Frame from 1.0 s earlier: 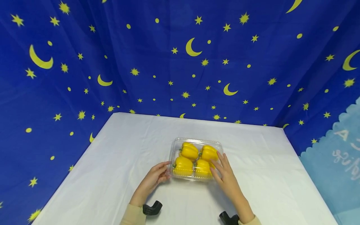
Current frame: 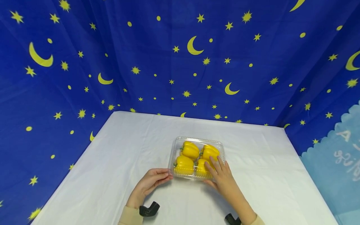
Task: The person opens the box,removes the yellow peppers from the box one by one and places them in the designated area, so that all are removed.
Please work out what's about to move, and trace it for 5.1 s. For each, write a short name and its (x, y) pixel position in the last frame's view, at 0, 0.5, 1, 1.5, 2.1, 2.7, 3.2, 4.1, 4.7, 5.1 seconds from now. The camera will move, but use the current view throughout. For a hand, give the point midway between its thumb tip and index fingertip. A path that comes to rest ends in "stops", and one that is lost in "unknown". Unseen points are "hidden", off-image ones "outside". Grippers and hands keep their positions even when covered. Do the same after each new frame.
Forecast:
clear plastic clamshell box: (197, 159) (197, 158) (197, 159) (197, 158) (197, 158) (198, 155) (198, 152) (199, 148) stops
left hand: (169, 174) (170, 173) (169, 173) (168, 174) (168, 168) (171, 167) stops
right hand: (203, 173) (203, 171) (204, 171) (205, 170) (206, 166) (218, 152) (228, 135) (226, 123) (223, 127) (221, 131)

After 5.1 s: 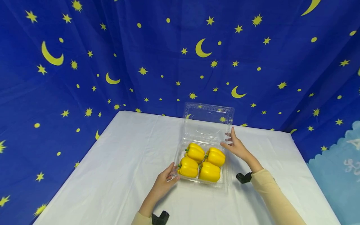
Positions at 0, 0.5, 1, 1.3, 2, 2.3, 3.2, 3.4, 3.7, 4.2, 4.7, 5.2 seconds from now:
right hand: (226, 134) (225, 137) (223, 141) (223, 142) (226, 142) (221, 143) (197, 148) (196, 150) (195, 151) stops

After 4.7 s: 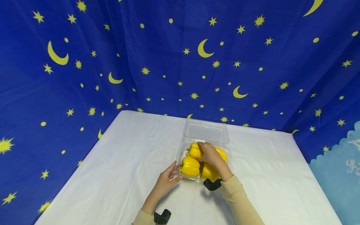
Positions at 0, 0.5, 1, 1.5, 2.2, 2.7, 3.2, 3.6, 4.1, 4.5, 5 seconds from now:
yellow bell pepper: (196, 151) (196, 150) (196, 151) (202, 147) (208, 144) (213, 142) (218, 143) (224, 142) (231, 143) (234, 143) (240, 143)
right hand: (195, 153) (194, 151) (194, 150) (201, 145) (208, 143) (214, 141) (219, 141) (225, 140) (232, 141) (236, 141) (242, 141)

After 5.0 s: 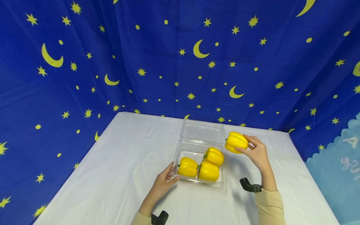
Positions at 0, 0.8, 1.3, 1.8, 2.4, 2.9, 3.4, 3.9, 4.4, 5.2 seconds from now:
yellow bell pepper: (236, 142) (242, 145) (243, 148) (242, 151) (241, 156) stops
right hand: (239, 141) (244, 144) (246, 146) (244, 150) (243, 154) (243, 155) (244, 156) (244, 157) (247, 157) (237, 151)

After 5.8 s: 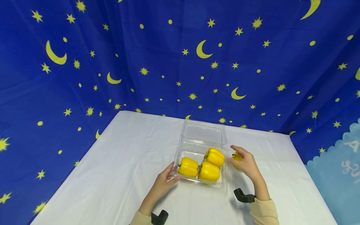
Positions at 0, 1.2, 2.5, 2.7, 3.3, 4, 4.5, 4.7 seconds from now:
right hand: (228, 153) (216, 154) (214, 156) (214, 156) (213, 158) (213, 157) stops

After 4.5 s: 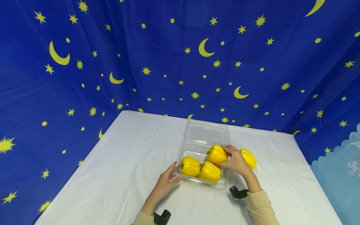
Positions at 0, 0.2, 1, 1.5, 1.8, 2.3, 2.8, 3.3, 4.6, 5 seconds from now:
yellow bell pepper: (218, 154) (218, 154) (221, 154) (224, 152) (225, 151) (227, 149) (231, 148) (237, 148) (253, 150) (258, 153)
right hand: (217, 155) (218, 155) (221, 155) (223, 153) (225, 152) (227, 150) (232, 149) (237, 149) (254, 150) (258, 153)

